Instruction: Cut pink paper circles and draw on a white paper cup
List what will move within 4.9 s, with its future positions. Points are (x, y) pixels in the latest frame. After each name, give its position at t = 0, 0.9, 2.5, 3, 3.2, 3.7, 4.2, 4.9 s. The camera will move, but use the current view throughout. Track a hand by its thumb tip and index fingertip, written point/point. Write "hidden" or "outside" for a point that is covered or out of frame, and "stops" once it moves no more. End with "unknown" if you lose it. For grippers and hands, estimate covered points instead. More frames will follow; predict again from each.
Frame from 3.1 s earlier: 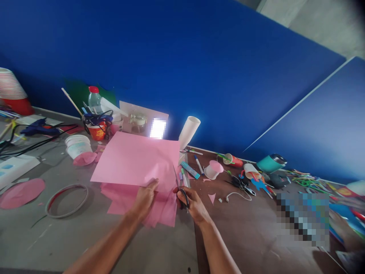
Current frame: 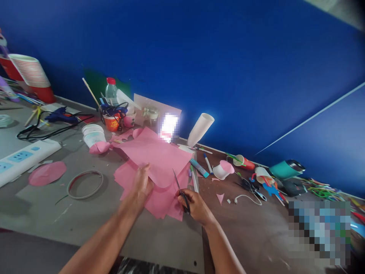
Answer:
pink paper sheet: hidden (156, 157) hidden hidden (164, 161) stops

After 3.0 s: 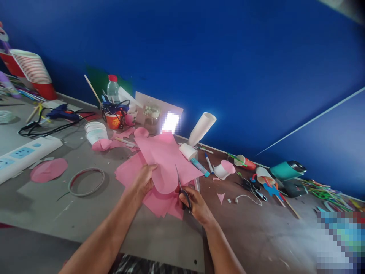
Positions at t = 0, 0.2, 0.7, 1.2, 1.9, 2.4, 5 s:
right hand: (178, 193)/(179, 201) (179, 194)/(176, 199) (179, 194)/(175, 197) (179, 194)/(178, 202) (180, 195)/(174, 203) (176, 205)/(181, 208) (177, 192)/(172, 185)

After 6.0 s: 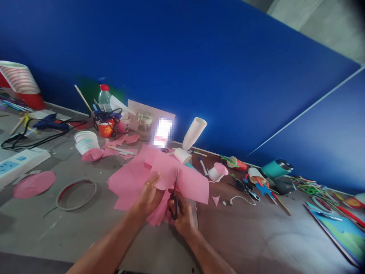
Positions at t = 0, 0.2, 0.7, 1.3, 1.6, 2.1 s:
left hand: (164, 171)/(169, 175) (164, 171)/(166, 174) (162, 171)/(169, 169) (161, 172)/(166, 169) (160, 171)/(165, 168) (161, 171)/(163, 171)

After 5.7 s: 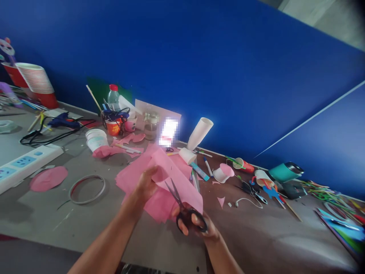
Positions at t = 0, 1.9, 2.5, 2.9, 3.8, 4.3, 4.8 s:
black-handled scissors: (184, 211) (193, 202) (182, 200) (178, 198) (183, 197) (183, 193) (179, 185)
pink paper sheet: (173, 179) hidden (176, 161) (177, 160) (177, 157) (181, 162) (178, 160)
right hand: (193, 219)/(174, 219) (196, 208)/(182, 203) (178, 208)/(173, 204) (174, 203)/(169, 199) (185, 195)/(171, 195) (184, 193)/(174, 194) (178, 184)/(173, 195)

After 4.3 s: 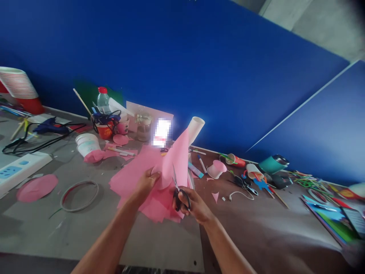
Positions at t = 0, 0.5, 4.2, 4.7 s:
black-handled scissors: (179, 191) (174, 183) stops
left hand: (164, 170)/(166, 171) (160, 168)/(163, 168) (158, 170)/(154, 175) unknown
right hand: (179, 191)/(169, 193) (173, 182)/(169, 194) (170, 188)/(168, 189) (171, 188)/(169, 190)

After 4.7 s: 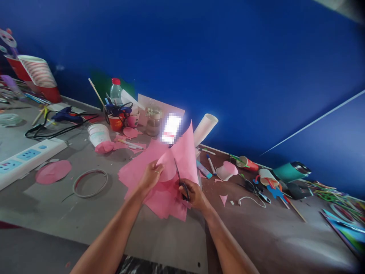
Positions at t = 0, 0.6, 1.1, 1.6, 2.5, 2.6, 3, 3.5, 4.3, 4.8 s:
right hand: (179, 186)/(175, 187) (180, 186)/(176, 187) (180, 186)/(177, 187) (184, 185)/(181, 191) (185, 187)/(183, 192) (185, 186)/(183, 192) (183, 186)/(183, 190) (183, 186)/(182, 188) (184, 188)/(181, 188) (185, 190)/(182, 192)

